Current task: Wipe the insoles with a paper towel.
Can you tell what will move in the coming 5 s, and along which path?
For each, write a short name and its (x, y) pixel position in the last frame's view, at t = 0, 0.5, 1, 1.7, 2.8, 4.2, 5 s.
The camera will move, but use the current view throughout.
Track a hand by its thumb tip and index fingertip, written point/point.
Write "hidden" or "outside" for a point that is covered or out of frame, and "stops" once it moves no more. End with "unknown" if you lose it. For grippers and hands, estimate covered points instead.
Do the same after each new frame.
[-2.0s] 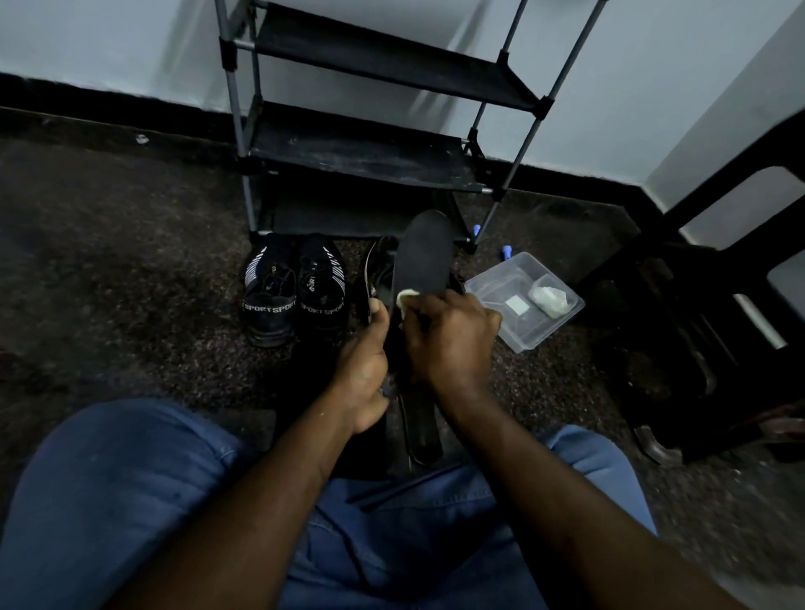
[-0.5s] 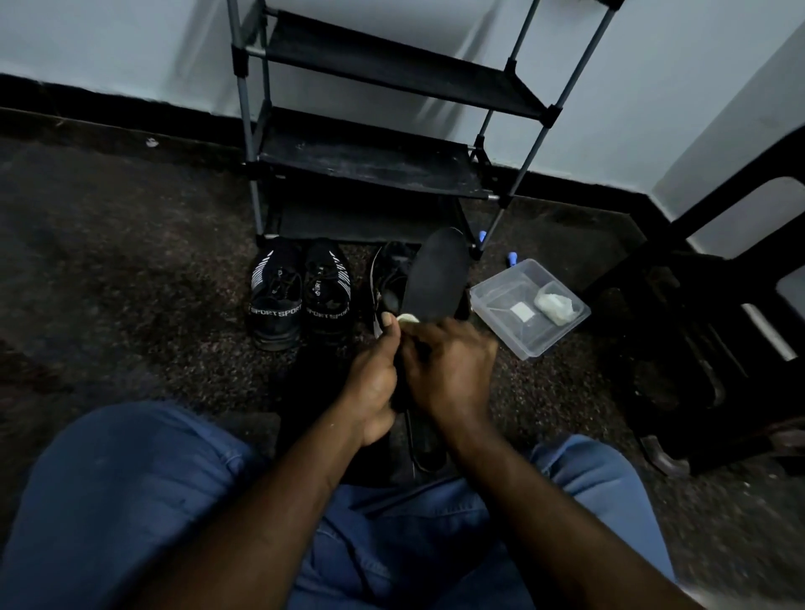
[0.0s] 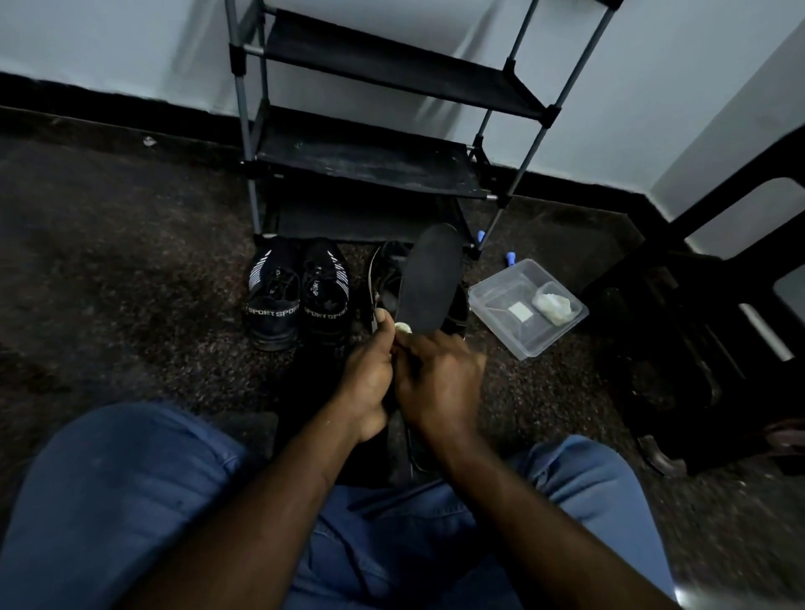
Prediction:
crumpled paper towel: (402, 328) (398, 336) (423, 330) (401, 355) (433, 327) (386, 352) (389, 337)
left hand: (387, 309)/(425, 337) (389, 308)/(422, 345) (393, 308)/(426, 325) (390, 308)/(424, 329) (402, 316)/(431, 328) (372, 309)/(433, 329) (375, 310)/(427, 334)
right hand: (402, 350)/(396, 341) (398, 357)/(394, 345) (425, 344)/(422, 338) (409, 366)/(402, 361) (433, 330)/(446, 312) (397, 365)/(388, 353) (400, 343)/(397, 335)

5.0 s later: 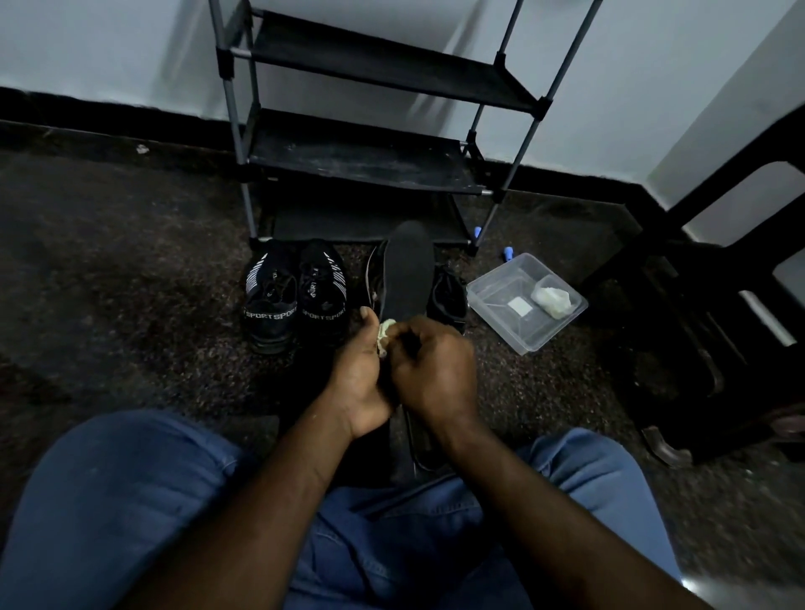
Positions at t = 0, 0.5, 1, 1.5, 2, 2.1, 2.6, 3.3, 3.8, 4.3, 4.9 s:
black insole: (405, 299) (390, 303) (384, 297) (379, 299) (390, 293) (389, 291) (413, 290) (393, 281) (395, 290) (392, 289) (406, 287)
crumpled paper towel: (385, 335) (379, 354) (373, 359) (386, 353) (386, 344) (381, 355) (405, 316) (401, 356) (372, 353) (386, 364) (395, 332)
left hand: (370, 309)/(424, 331) (356, 303)/(416, 332) (359, 305)/(417, 330) (351, 305)/(413, 321) (367, 308)/(402, 318) (361, 307)/(405, 321) (390, 318)/(422, 322) (370, 311)/(408, 313) (372, 310)/(413, 331) (369, 308)/(406, 315) (384, 315)/(415, 320)
right hand: (396, 340)/(393, 333) (385, 364)/(374, 356) (384, 365)/(375, 360) (397, 355)/(400, 353) (399, 347)/(399, 349) (393, 358)/(390, 360) (414, 320)/(417, 317) (412, 358)/(414, 356) (381, 354)/(373, 351) (399, 368)/(390, 365) (408, 330)/(409, 332)

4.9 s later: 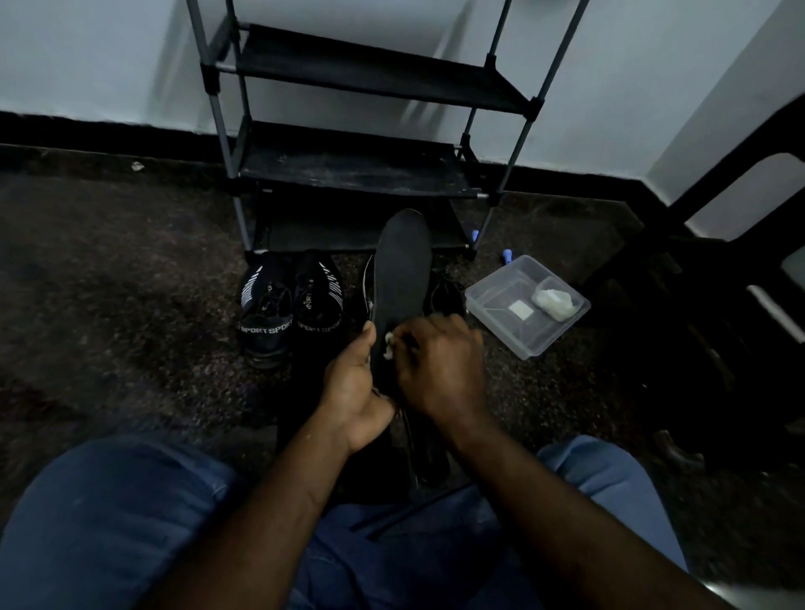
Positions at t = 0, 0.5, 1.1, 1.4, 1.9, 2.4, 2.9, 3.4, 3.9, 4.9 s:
black insole: (399, 298) (386, 305) (389, 307) (389, 298) (387, 306) stops
crumpled paper towel: (389, 345) (370, 372) (389, 373) (393, 346) (361, 355) (386, 367) (370, 370) (375, 374) (386, 346) (392, 358)
right hand: (402, 343)/(403, 344) (382, 369)/(377, 366) (400, 376)/(400, 373) (408, 350)/(408, 346) (370, 361)/(367, 357) (395, 366)/(399, 364) (381, 370)/(377, 369) (386, 382)/(379, 372) (392, 351)/(397, 346) (402, 360)/(402, 359)

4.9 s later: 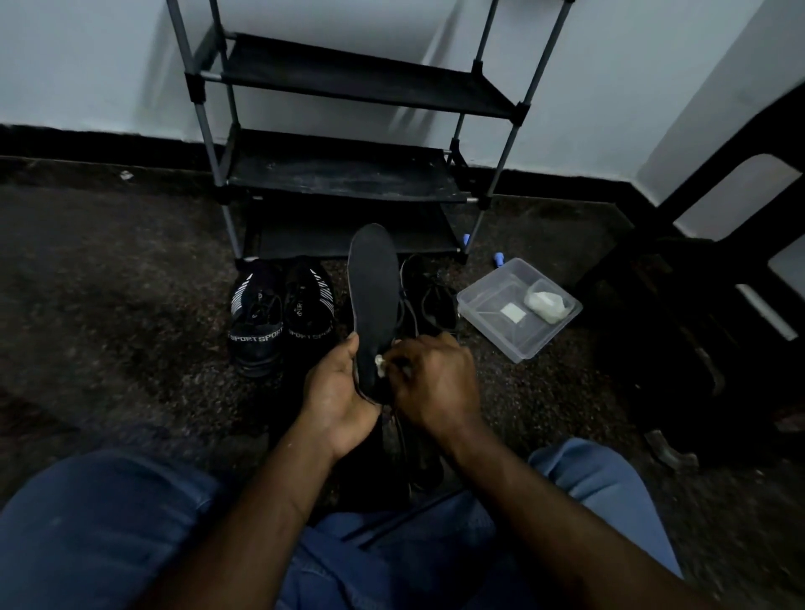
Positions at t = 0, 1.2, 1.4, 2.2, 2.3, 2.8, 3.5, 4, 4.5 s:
black insole: (374, 313) (373, 306) (368, 311) (365, 309) (370, 314) (372, 305) (364, 302) (370, 297) (373, 305)
crumpled paper towel: (380, 365) (372, 376) (360, 391) (367, 387) (353, 387) (361, 365) (376, 372) (360, 356) (381, 390)
right hand: (390, 367)/(391, 366) (384, 379)/(378, 374) (369, 391)/(364, 386) (373, 389)/(370, 386) (363, 385)/(359, 383) (369, 366)/(370, 365) (384, 371)/(382, 370) (370, 349)/(368, 349) (387, 389)/(387, 388)

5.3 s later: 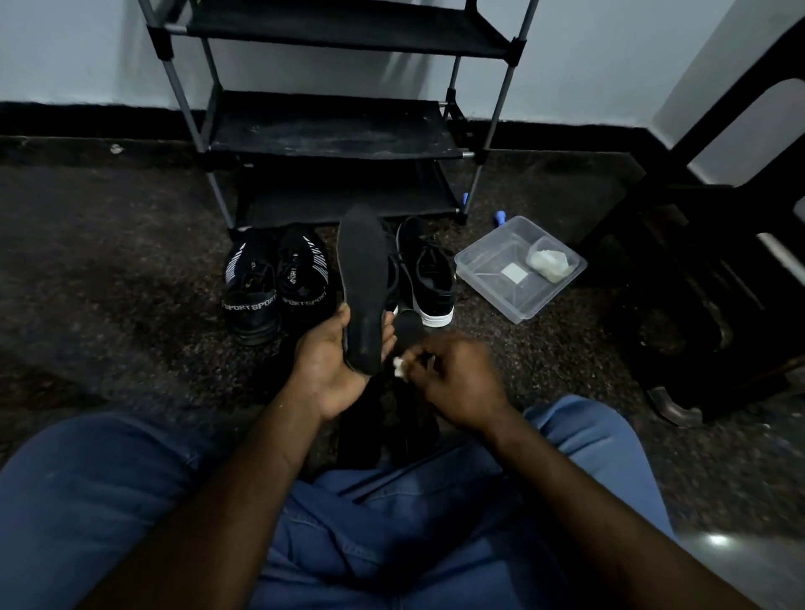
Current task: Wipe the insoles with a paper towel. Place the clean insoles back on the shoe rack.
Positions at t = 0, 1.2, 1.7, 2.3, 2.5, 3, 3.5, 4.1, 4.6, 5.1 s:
black insole: (364, 289) (469, 370) stops
crumpled paper towel: (400, 366) (481, 355) (468, 349) (468, 345) (461, 340) (494, 337) (497, 318) (513, 289) (556, 252) (544, 258)
left hand: (349, 310)/(375, 310) (456, 401)/(446, 395) (469, 348)/(465, 349) (460, 339)/(464, 336) (449, 331)/(454, 329) (491, 329)/(492, 324) (495, 307)/(497, 305) (514, 302)/(513, 288) (541, 269)/(535, 250) (532, 271)/(530, 262)
right hand: (410, 363)/(405, 363) (490, 350)/(488, 352) (476, 348)/(480, 343) (475, 350)/(467, 336) (470, 346)/(470, 343) (503, 306)/(506, 323) (513, 299)/(511, 307) (519, 287)/(520, 295) (561, 251)/(561, 248) (551, 251)/(559, 247)

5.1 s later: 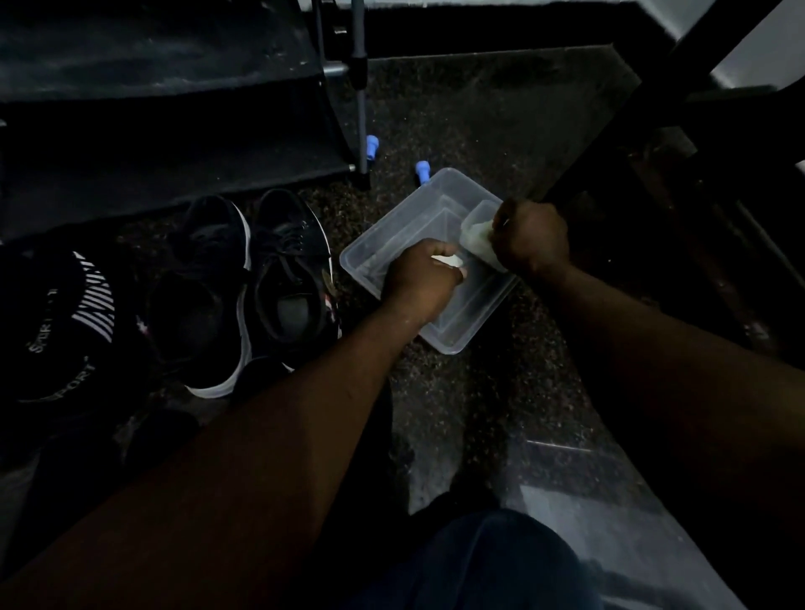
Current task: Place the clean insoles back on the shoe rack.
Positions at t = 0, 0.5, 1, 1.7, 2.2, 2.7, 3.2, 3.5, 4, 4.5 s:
black insole: (57, 501) (57, 501) (57, 501) (57, 501) (57, 501) (89, 526) (109, 517) (82, 513) outside outside
black insole: (161, 447) (161, 447) (161, 447) (161, 447) (161, 447) (161, 447) (190, 509) (159, 488) (105, 372) (54, 240)
left hand: (462, 270)/(458, 256) (451, 269)/(449, 261) (407, 304)/(411, 291) (179, 543)/(195, 488) (59, 571)/(70, 523) (57, 580)/(8, 522) (51, 594)/(46, 566) (25, 578)/(39, 531) outside outside
right hand: (494, 227)/(506, 219) (499, 215)/(512, 222) (428, 302)/(428, 305) (183, 588)/(213, 516) (132, 581)/(175, 534) (152, 605)/(224, 525) (187, 586)/(221, 541) (109, 595)/(115, 596) (37, 508)/(29, 458) outside

